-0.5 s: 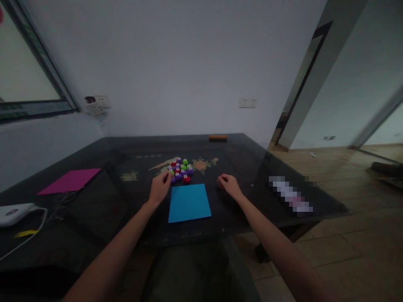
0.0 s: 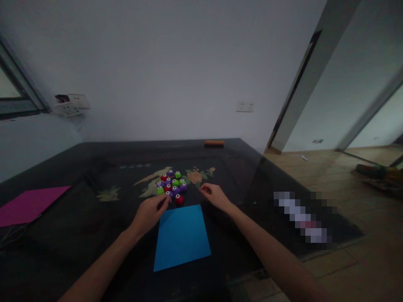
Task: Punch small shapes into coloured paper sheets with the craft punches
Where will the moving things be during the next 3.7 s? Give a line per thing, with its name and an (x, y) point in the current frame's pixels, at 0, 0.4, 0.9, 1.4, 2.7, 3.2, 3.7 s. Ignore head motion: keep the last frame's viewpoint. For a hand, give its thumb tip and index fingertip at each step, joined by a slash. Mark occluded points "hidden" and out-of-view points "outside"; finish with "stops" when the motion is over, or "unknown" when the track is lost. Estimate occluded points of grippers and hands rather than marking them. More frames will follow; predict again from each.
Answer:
blue paper sheet: (182, 235) (182, 235) (182, 235) (183, 230) (180, 215) (180, 214) (180, 218)
left hand: (170, 199)/(171, 203) (171, 205)/(175, 205) (174, 217)/(173, 206) (172, 221)/(174, 207) (174, 201)/(167, 209) (173, 201)/(164, 212) (173, 205)/(163, 214)
right hand: (203, 191)/(201, 193) (202, 198)/(197, 195) (196, 221)/(193, 197) (195, 221)/(192, 201) (196, 194)/(196, 197) stops

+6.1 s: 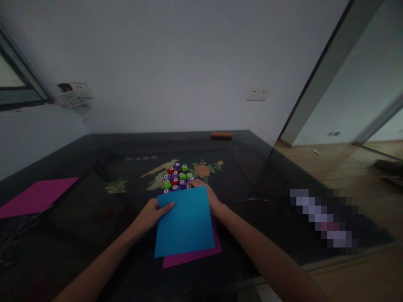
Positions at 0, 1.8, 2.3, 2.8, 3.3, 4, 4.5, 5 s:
right hand: (189, 193)/(186, 190) (214, 184)/(211, 181) (214, 185)/(211, 181) (213, 185)/(210, 182) (213, 187)/(210, 182) (210, 193)/(207, 187) stops

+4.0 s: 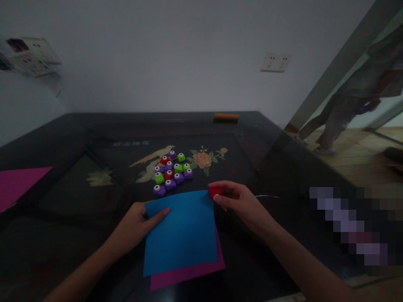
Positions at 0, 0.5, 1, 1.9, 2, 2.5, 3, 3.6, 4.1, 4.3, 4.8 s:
blue paper sheet: (181, 232) (182, 234) (183, 234) (185, 235) (186, 234) (222, 198) (218, 217) (201, 222) (199, 216) stops
red craft punch: (215, 193) (212, 194) (213, 193) (213, 194) (214, 194) (255, 170) (251, 174) (232, 184) (229, 184) stops
paper stack with magenta top sheet: (188, 274) (188, 274) (188, 274) (188, 274) (188, 274) (189, 251) (180, 252) (169, 254) (167, 250) stops
left hand: (172, 210)/(156, 226) (175, 212)/(157, 228) (175, 212)/(160, 228) (177, 213)/(165, 228) (176, 213)/(165, 227) (190, 226)/(202, 220) unknown
right hand: (213, 199)/(208, 188) (209, 200)/(207, 189) (209, 200)/(207, 189) (208, 200)/(207, 190) (208, 199)/(208, 190) (255, 174)/(247, 163) (252, 179)/(242, 167) (232, 188)/(223, 176) (229, 187)/(222, 177) (228, 185)/(223, 175) (224, 187)/(221, 177)

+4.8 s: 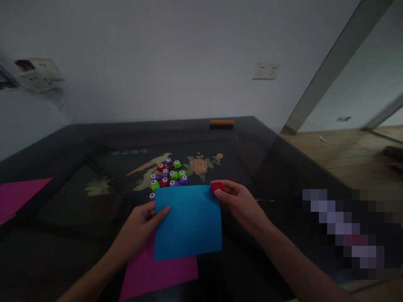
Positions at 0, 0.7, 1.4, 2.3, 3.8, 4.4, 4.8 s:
blue paper sheet: (188, 221) (184, 221) (180, 223) (166, 230) (171, 177) stops
red craft punch: (217, 188) (216, 189) (214, 191) (207, 207) (207, 200) stops
left hand: (172, 208)/(174, 212) (169, 208)/(165, 220) unknown
right hand: (213, 193)/(212, 184) (212, 191)/(211, 184) (211, 192)/(210, 185) (205, 212)/(201, 202) (205, 202)/(206, 193) stops

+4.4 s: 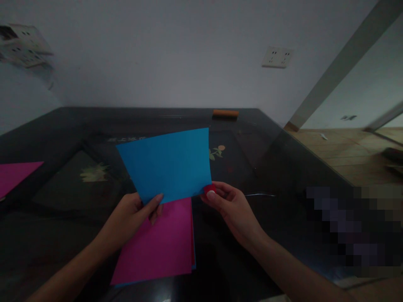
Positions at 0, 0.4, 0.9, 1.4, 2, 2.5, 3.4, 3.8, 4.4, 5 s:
left hand: (163, 196)/(152, 219) (163, 196)/(152, 219) (163, 196)/(152, 220) (164, 196)/(153, 220) (163, 197)/(152, 221) (163, 197)/(152, 221) (165, 202)/(159, 223) stops

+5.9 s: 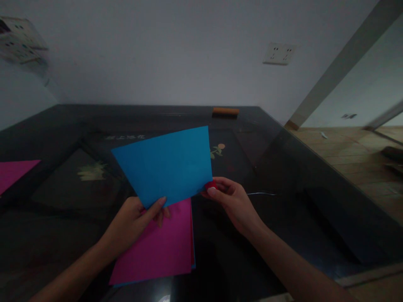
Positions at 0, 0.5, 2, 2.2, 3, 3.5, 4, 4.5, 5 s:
blue paper sheet: (170, 165) (166, 162) (160, 220) (170, 244) (163, 251) (157, 256) (156, 258) (155, 259) (178, 255)
red craft punch: (210, 188) (211, 187) (214, 180) (213, 186) (215, 212) (213, 221) (212, 223) (212, 226) (203, 209)
left hand: (166, 200)/(163, 221) (164, 196)/(160, 221) (163, 203)/(170, 192) (160, 205)/(168, 187) (153, 212)/(160, 206) (145, 211)/(157, 210) (148, 213)/(158, 213) (146, 211)/(156, 204) (187, 212)/(194, 201)
right hand: (206, 191)/(206, 181) (209, 191)/(208, 179) (211, 198)/(212, 177) (213, 203)/(213, 177) (215, 227)/(211, 213) (220, 234)/(214, 219) (224, 236)/(209, 224) (231, 237)/(215, 230) (210, 215)/(201, 212)

